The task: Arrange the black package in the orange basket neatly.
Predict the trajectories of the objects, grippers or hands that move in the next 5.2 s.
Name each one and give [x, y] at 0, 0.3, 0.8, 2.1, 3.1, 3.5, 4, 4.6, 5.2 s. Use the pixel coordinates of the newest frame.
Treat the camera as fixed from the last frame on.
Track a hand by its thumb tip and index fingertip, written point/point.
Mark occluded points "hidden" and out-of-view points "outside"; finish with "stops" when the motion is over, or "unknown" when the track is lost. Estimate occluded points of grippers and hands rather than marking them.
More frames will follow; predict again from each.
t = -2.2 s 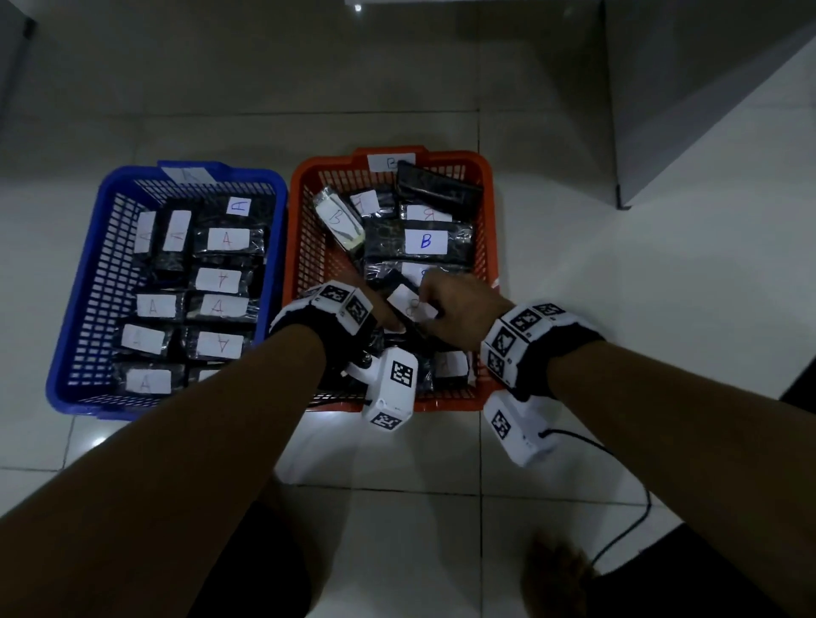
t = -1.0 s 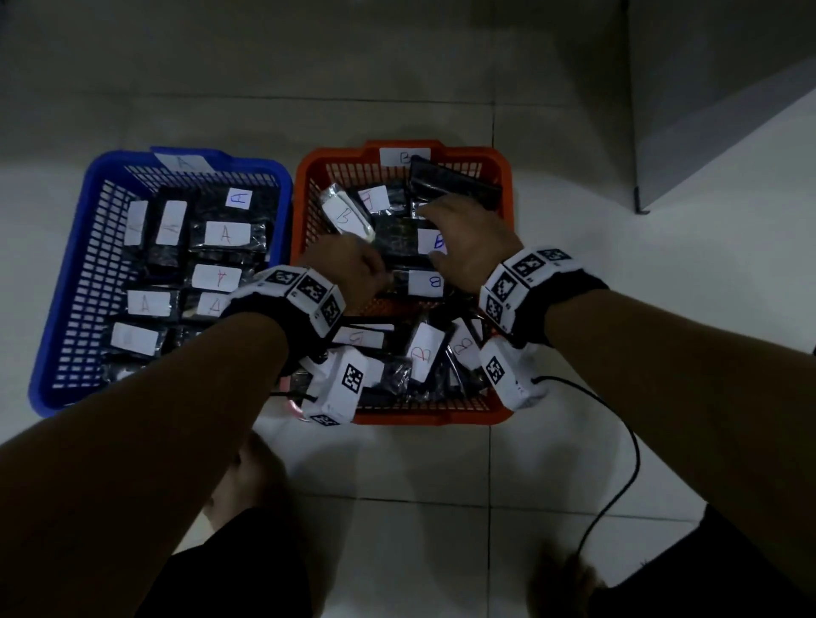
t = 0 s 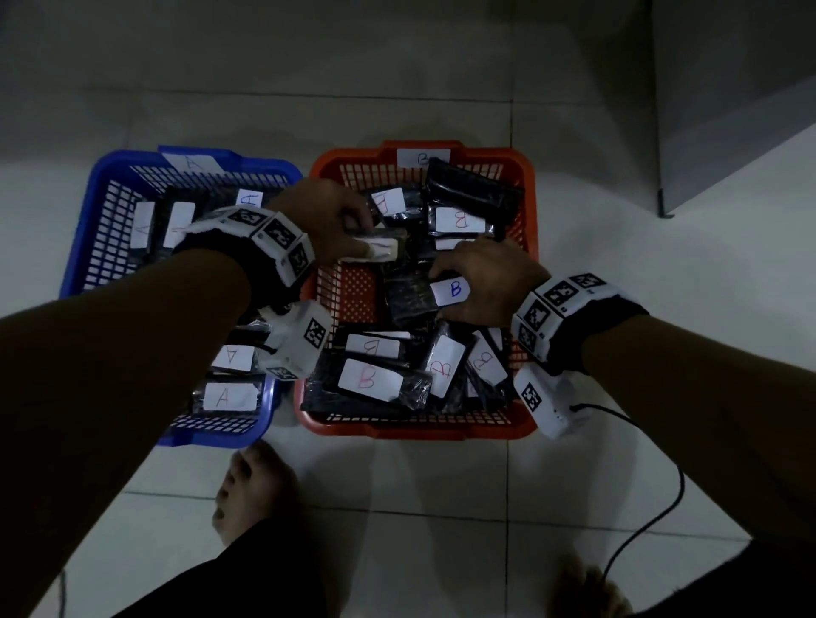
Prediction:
shiny package with pale side: [371, 247] [369, 284] [364, 289] [354, 288] hidden hidden [363, 281] [356, 289] hidden
slim black package with blue B label: hidden [372, 232] [372, 232] [406, 189] [471, 201] [455, 209] [425, 219] [430, 222] [349, 272]
black package with red B label: [393, 201] [393, 201] [393, 201] [393, 201] [392, 208] [375, 203] hidden hidden hidden
left hand: [379, 249]/[370, 228] [370, 275]/[363, 265] [363, 286]/[359, 250] [332, 228]/[331, 194] [375, 228]/[386, 184] [382, 231]/[349, 207] [365, 275]/[333, 266] [368, 238]/[358, 227] [322, 205]/[306, 216]
right hand: [440, 313]/[434, 276] [443, 314]/[443, 265] [436, 312]/[443, 271] [402, 186]/[413, 137] [490, 177]/[502, 159] [470, 183]/[480, 166] [436, 193]/[443, 175] [443, 197]/[447, 179] [348, 234]/[351, 223]

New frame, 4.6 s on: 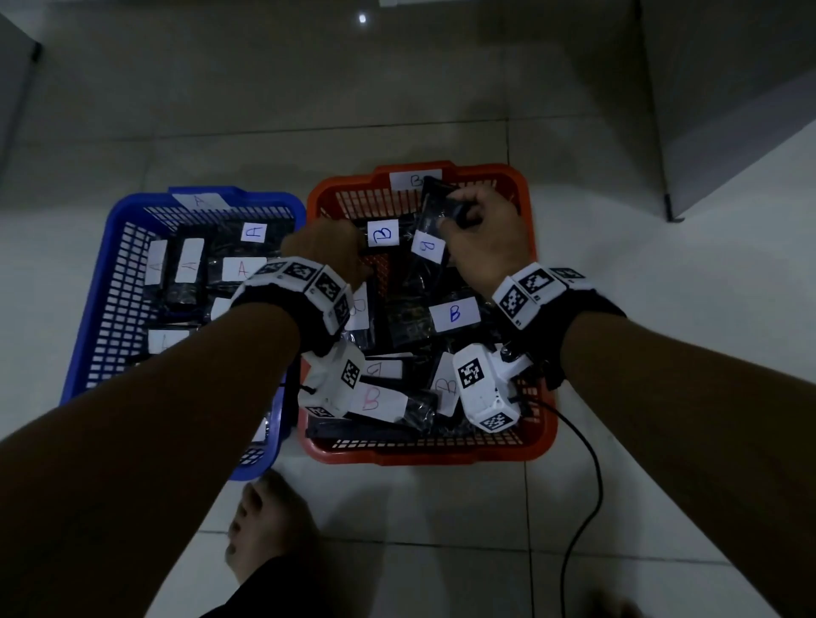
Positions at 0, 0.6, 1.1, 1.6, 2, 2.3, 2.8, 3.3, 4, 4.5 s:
long glossy black package with red B label: [470, 207] [470, 207] [470, 207] [470, 210] [376, 236] [387, 241] [389, 241] [393, 216] stops
slim black package with blue B label: [430, 242] [354, 296] stops
black package with red B label: [456, 232] [456, 232] [456, 232] [456, 232] [456, 232] [456, 225] [456, 214] stops
left hand: [369, 262]/[359, 252] [322, 232]/[308, 243] [324, 239]/[309, 245] [327, 227]/[314, 250] [324, 228]/[310, 231] [368, 250]/[374, 219] [380, 245]/[388, 214] [382, 216]/[400, 189] [382, 232]/[393, 200] [377, 233]/[386, 199]
right hand: [440, 217]/[443, 199] [349, 259]/[352, 247] [386, 235]/[379, 223] [458, 228]/[454, 196] [381, 247]/[367, 222] [417, 258]/[414, 208] [470, 233]/[456, 205] [473, 226]/[457, 204] [461, 241]/[445, 197] [451, 265]/[436, 241]

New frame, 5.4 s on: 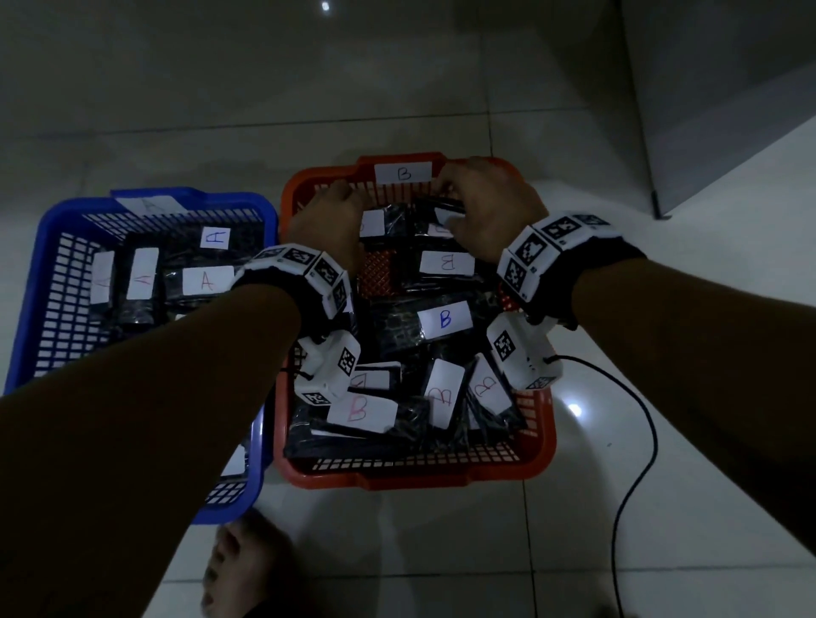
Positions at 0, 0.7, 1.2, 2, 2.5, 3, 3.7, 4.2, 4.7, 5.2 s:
black package with red B label: [445, 214] [448, 205] [513, 184] [534, 191] [471, 234] [453, 212] [444, 219] [442, 223] [454, 224] [454, 224]
black package with red B label: [370, 413] [370, 413] [370, 413] [370, 413] [370, 413] [370, 413] [370, 413] [370, 413] [370, 413] [376, 390]
black package with red B label: [442, 392] [442, 392] [442, 392] [442, 392] [442, 392] [442, 392] [442, 392] [442, 392] [442, 392] [443, 361]
left hand: [353, 242]/[361, 209] [353, 240]/[365, 207] [463, 281]/[466, 251] [466, 244]/[464, 226] [368, 254]/[371, 213] [372, 244]/[380, 210] [364, 245]/[372, 204] [368, 245]/[378, 203] [377, 365]/[370, 353] [373, 437]/[365, 389]
right hand: [449, 216]/[441, 187] [451, 207]/[439, 187] [519, 191]/[510, 162] [538, 194]/[527, 165] [474, 237]/[455, 212] [436, 266]/[435, 246] [432, 265]/[433, 224] [447, 224]/[443, 222] [436, 364]/[408, 338] [445, 356]/[440, 337]

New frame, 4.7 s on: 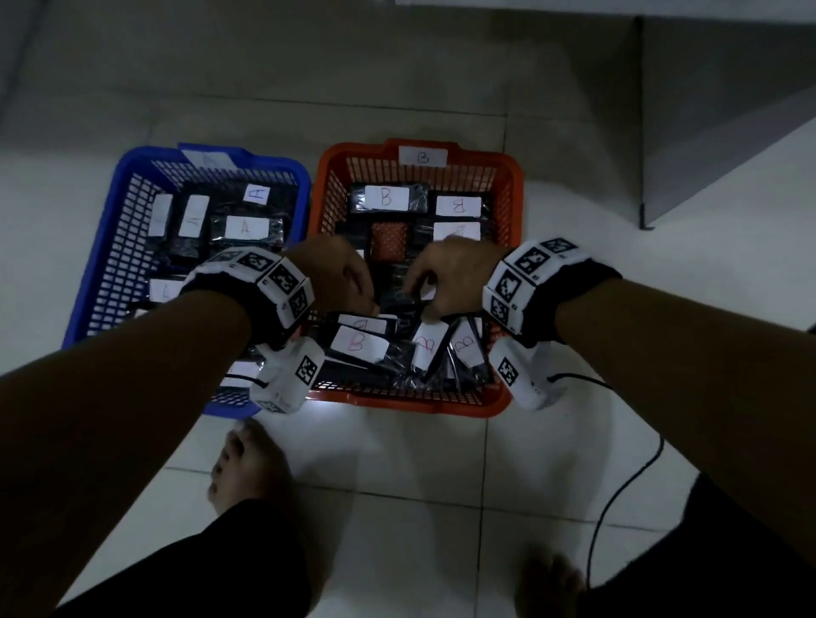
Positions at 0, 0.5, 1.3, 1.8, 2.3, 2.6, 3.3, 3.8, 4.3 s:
black package with red B label: [366, 347] [372, 332] [356, 217] [371, 224] [374, 233] [391, 247] [371, 251] [371, 237] [409, 237]
black package with red B label: [427, 345] [430, 316] [412, 256] [440, 212] [449, 199] [460, 199] stops
left hand: [376, 311]/[371, 302] [365, 367]/[364, 332] [372, 227]/[350, 197] [384, 240]/[364, 211] [387, 251]/[378, 217] [385, 267]/[396, 228] [376, 275]/[364, 235] [395, 263]/[359, 222] [342, 243]/[324, 211]
right hand: [423, 316]/[404, 294] [432, 311]/[430, 296] [418, 264]/[417, 234] [456, 221]/[452, 191] [469, 224]/[459, 196] [469, 253]/[456, 238] [457, 288]/[447, 264] [423, 239]/[425, 240] [428, 195]/[422, 187]

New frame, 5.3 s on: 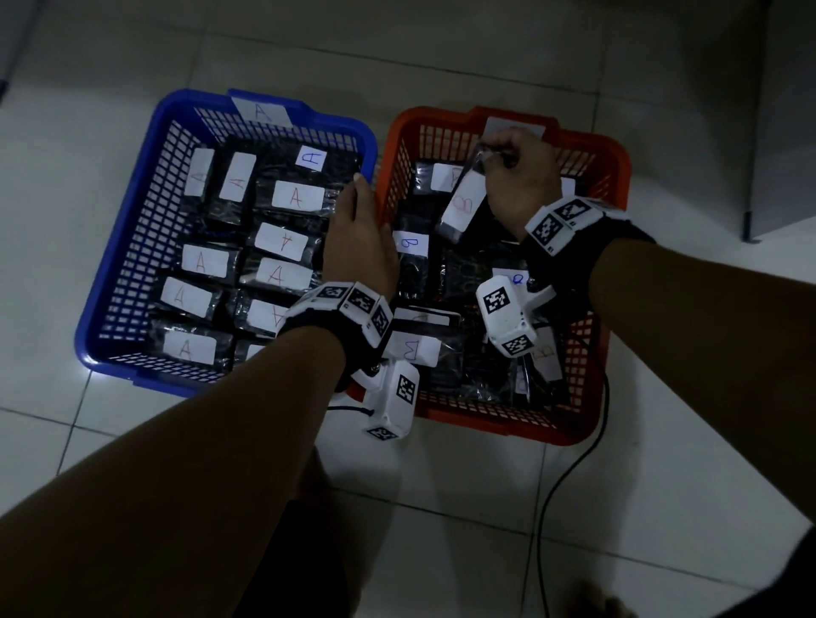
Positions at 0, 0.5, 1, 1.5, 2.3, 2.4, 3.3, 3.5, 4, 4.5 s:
black package with red B label: [464, 201] [419, 234] [410, 242] stops
black package with red B label: [546, 354] [546, 354] [549, 358] [552, 363] [581, 263] [581, 266] [582, 271] [575, 262] [590, 273] [610, 274]
wide black package with B label: hidden hidden hidden [445, 355] [515, 252] [523, 247] [519, 251] [518, 252] [518, 253] [526, 256]
black package with tiny B label: [488, 380] [488, 380] [488, 380] [488, 380] [488, 380] [488, 380] hidden hidden hidden [470, 379]
left hand: [380, 222]/[352, 172] [381, 219]/[351, 170] [388, 223]/[358, 170] [444, 378]/[438, 333] [498, 233]/[501, 202] [505, 231]/[514, 195] [514, 242]/[494, 220] [512, 243]/[487, 219] [514, 244]/[485, 213] [389, 272]/[370, 229]
right hand: [489, 150]/[480, 142] [422, 209]/[428, 175] [439, 212]/[432, 187] [532, 338]/[515, 302] [579, 223]/[559, 205] [579, 233]/[557, 216] [574, 233]/[570, 207] [579, 230]/[561, 215] [578, 235]/[559, 214] [480, 382]/[481, 348]

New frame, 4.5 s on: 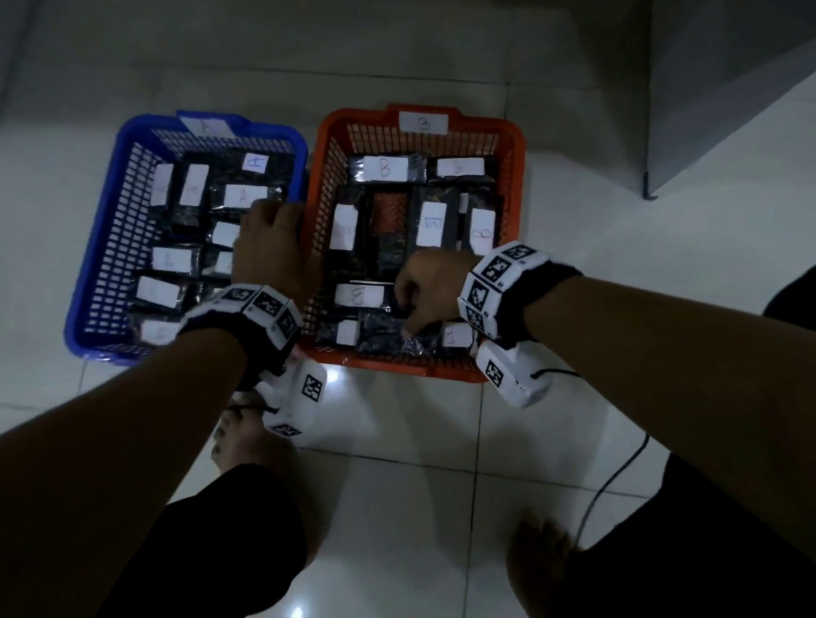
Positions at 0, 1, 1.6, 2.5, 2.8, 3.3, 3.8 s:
black package with tiny B label: [398, 334] [378, 235] [380, 257] [390, 247] [391, 245] [381, 247] [381, 247]
left hand: [319, 249]/[301, 215] [309, 258]/[282, 209] [342, 249]/[344, 220] [402, 259]/[392, 223] [398, 260]/[387, 230] [363, 303]/[357, 282] [386, 291]/[366, 273]
right hand: [402, 334]/[406, 308] [365, 204]/[381, 207] [385, 226]/[383, 211] [415, 254]/[416, 210] [421, 257]/[420, 206] [471, 219]/[488, 177] [504, 227]/[502, 234]

